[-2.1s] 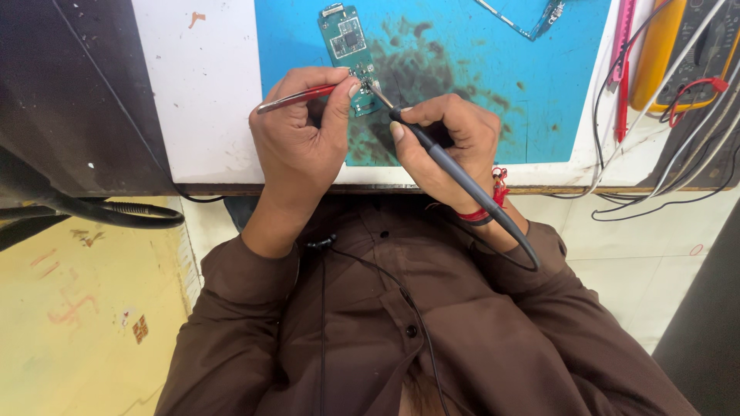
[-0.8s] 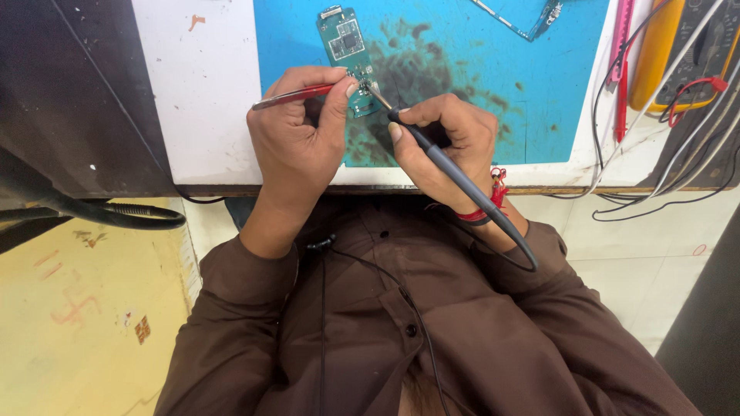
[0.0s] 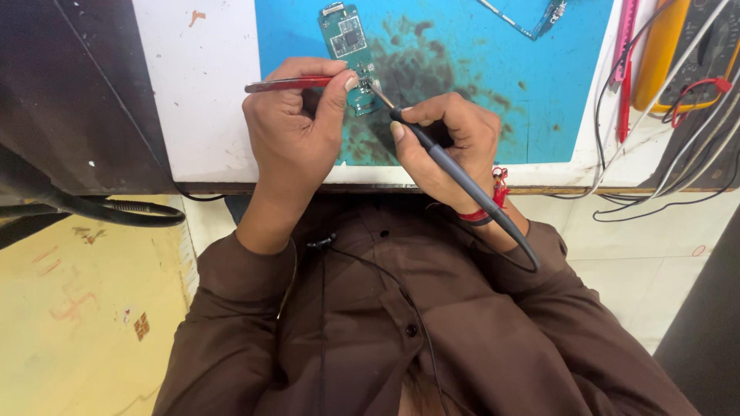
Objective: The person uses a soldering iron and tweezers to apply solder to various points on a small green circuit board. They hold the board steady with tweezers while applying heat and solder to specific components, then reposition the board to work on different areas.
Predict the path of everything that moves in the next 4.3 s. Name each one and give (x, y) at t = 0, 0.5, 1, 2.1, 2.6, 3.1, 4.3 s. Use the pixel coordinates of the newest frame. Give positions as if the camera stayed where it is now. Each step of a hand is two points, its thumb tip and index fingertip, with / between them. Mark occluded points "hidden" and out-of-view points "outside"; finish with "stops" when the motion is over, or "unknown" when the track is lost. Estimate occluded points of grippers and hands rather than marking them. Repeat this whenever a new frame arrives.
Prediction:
left hand: (350, 70)/(343, 67) (348, 74)/(343, 73) (351, 74)/(342, 72) (358, 59)/(350, 55) (359, 58)/(351, 54) (351, 69)/(346, 68) (350, 71)/(345, 69)

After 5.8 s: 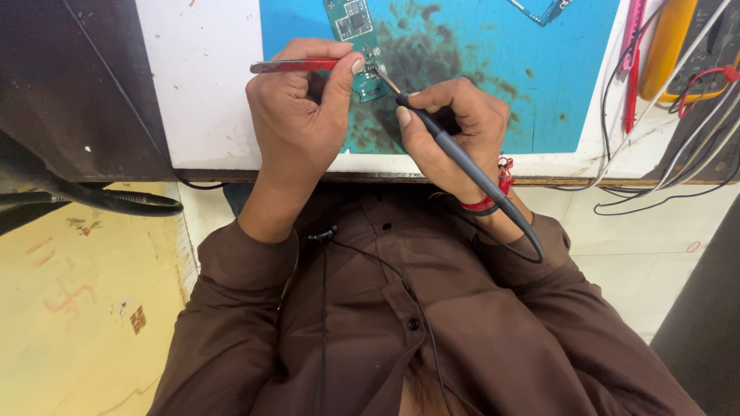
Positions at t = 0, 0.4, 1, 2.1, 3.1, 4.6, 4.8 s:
left hand: (356, 57)/(349, 53) (357, 54)/(351, 51) (361, 46)/(351, 44) (361, 46)/(353, 42) (363, 42)/(355, 37) (361, 48)/(353, 44) (359, 49)/(352, 45)

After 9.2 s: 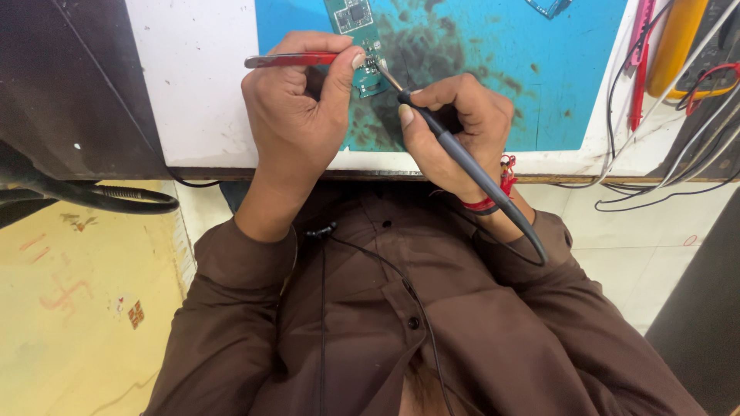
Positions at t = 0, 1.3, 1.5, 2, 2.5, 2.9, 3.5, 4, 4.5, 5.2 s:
grey soldering iron: (449, 141) (445, 139) (447, 138) (442, 135) (448, 141) (446, 139) (460, 143) (465, 131) (398, 95) (416, 101)
red tweezers: (303, 59) (303, 61) (302, 59) (301, 59) (301, 62) (299, 61) (302, 60) (305, 59) (282, 72) (287, 72)
small green circuit board: (357, 37) (357, 37) (357, 37) (357, 37) (357, 37) (357, 37) (357, 37) (357, 37) (376, 43) (373, 56)
left hand: (358, 46)/(351, 42) (361, 39)/(353, 35) (364, 36)/(354, 34) (363, 33)/(352, 31) (357, 43)/(349, 39) (355, 45)/(346, 43) (356, 49)/(346, 46) (358, 47)/(350, 47) (334, 35)/(321, 13) (342, 40)/(324, 18)
right hand: (407, 106)/(422, 99) (406, 106)/(419, 97) (408, 103)/(422, 96) (407, 102)/(419, 93) (409, 107)/(423, 100) (409, 105)/(422, 98) (421, 103)/(436, 102) (428, 87)/(435, 81) (352, 81)/(388, 22) (393, 79)/(392, 42)

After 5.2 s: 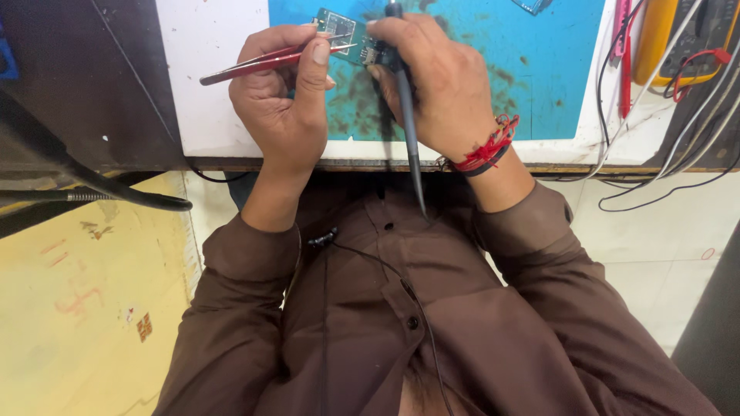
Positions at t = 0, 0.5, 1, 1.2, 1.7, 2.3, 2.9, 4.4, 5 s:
grey soldering iron: (404, 88) (437, 72) (425, 80) (446, 71) (446, 124) (436, 114) (432, 111) (440, 118) (442, 121)
red tweezers: (277, 59) (284, 60) (297, 50) (288, 51) (326, 69) (320, 57) (305, 54) stops
small green circuit board: (357, 42) (347, 41) (350, 39) (348, 38) (339, 30) (337, 29) (339, 33) (336, 32) (340, 42)
left hand: (328, 27)/(311, 8) (331, 38)/(316, 24) (343, 35)/(329, 24) (335, 41)/(321, 29) (360, 55)/(356, 41) (358, 39)/(349, 24) (345, 33)/(335, 17) (339, 36)/(330, 29) (340, 39)/(333, 35)
right hand: (382, 68)/(376, 30) (407, 48)/(416, 14) (395, 58)/(407, 25) (407, 58)/(423, 1) (411, 93)/(425, 82) (400, 89)/(414, 74) (397, 87)/(410, 69) (406, 91)/(420, 76) (406, 91)/(420, 80)

